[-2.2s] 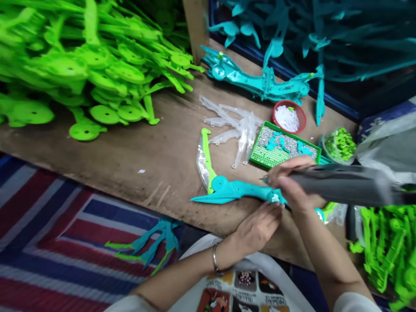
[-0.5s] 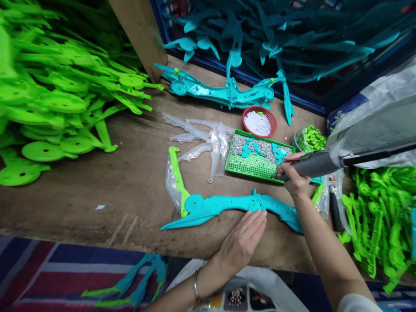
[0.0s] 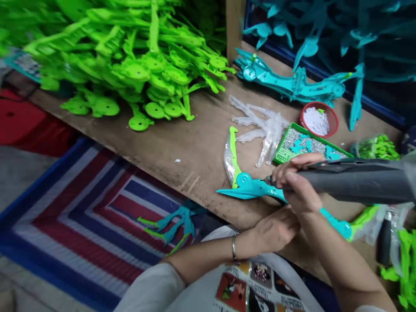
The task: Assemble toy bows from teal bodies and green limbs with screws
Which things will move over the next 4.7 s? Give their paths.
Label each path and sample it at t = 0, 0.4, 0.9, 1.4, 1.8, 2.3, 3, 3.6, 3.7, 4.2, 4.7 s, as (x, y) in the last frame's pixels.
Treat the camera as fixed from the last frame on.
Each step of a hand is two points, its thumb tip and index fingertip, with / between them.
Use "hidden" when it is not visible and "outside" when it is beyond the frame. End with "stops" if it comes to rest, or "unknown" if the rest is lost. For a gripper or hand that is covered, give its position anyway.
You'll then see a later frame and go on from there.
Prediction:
teal toy bow with green limbs: (281, 194) (273, 192) (265, 190) (297, 192) (295, 196) (297, 204) (320, 208) (323, 202) (324, 203) (293, 213) (298, 224)
grey electric screwdriver: (344, 181) (279, 174) (273, 177) (257, 169) (411, 200) outside (383, 196) stops
right hand: (292, 175)/(299, 164) (253, 174)/(259, 162) (252, 174)/(256, 164) (229, 182)/(238, 175) (331, 170)/(340, 170) (356, 200)/(381, 190) (365, 243)/(371, 234) (377, 243)/(392, 238) (380, 249)/(392, 242) (322, 250)/(331, 243) (255, 205)/(247, 204)

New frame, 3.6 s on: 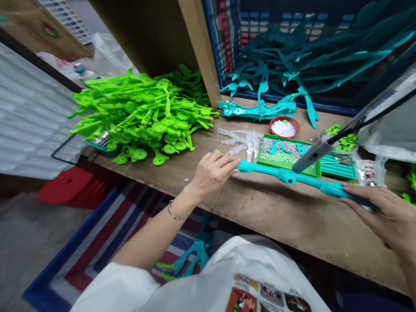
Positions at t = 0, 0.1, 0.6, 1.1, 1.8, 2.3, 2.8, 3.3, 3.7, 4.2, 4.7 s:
teal toy bow with green limbs: (287, 177) (289, 178) (279, 198) (274, 198) (273, 184) (274, 196) (272, 192) (265, 190) (260, 191) (259, 191) (272, 191)
left hand: (237, 170)/(241, 162) (237, 170)/(241, 162) (228, 196)/(220, 186) (223, 196)/(224, 185) (232, 190)/(231, 183) (232, 187)/(230, 182) (227, 180)/(222, 179) (300, 226)/(295, 221) (307, 220)/(303, 221) (304, 217)/(301, 220) (265, 203)/(262, 175)
right hand: (346, 202)/(347, 190) (349, 205)/(348, 194) (317, 229)/(319, 218) (243, 194)/(239, 197) (209, 171)/(217, 170) (209, 172)/(213, 170) (284, 189)/(273, 186) (339, 224)/(327, 212) (336, 227)/(324, 215) (328, 221)/(318, 209) (332, 153)/(327, 152)

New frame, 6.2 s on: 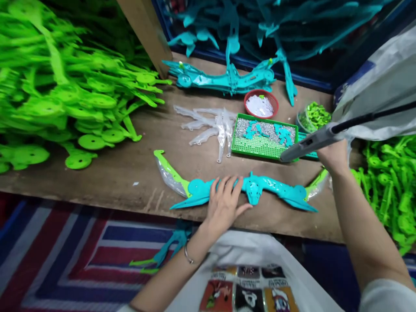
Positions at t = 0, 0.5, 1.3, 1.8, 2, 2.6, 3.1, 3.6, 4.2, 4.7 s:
teal toy bow with green limbs: (254, 187) (254, 189) (254, 189) (255, 188) (257, 184) (243, 183) (238, 179) (250, 189) (247, 188) (237, 200)
left hand: (250, 203)/(244, 178) (254, 205)/(245, 179) (256, 206)/(245, 179) (246, 197)/(249, 178) (247, 192)/(250, 173) (223, 192)/(225, 172) (220, 173)/(225, 174) (255, 197)/(254, 185) (253, 195)/(250, 186) (284, 206)/(293, 184)
right hand: (307, 139)/(307, 140) (288, 188)/(285, 187) (284, 187)/(280, 187) (291, 197)/(289, 184) (305, 209)/(306, 194) (296, 205)/(293, 202) (289, 196)/(291, 178) (274, 199)/(271, 184) (297, 201)/(299, 182) (316, 195)/(312, 189)

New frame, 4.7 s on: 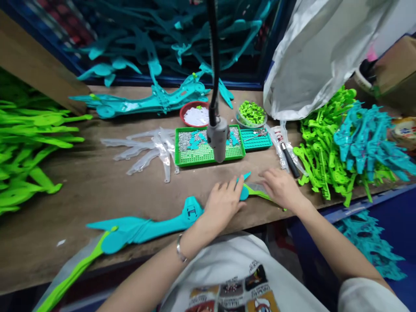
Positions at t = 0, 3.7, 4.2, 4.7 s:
teal toy bow with green limbs: (191, 213) (241, 276) (237, 280) (195, 264)
black-handled tool with taped head: (283, 148) (190, 232) (208, 218) hidden
left hand: (243, 201)/(245, 178) (248, 265)/(228, 261) (245, 285)/(223, 270) (203, 282)/(182, 268)
right hand: (265, 180)/(262, 176) (207, 238)/(189, 233) (221, 231)/(206, 223) unknown

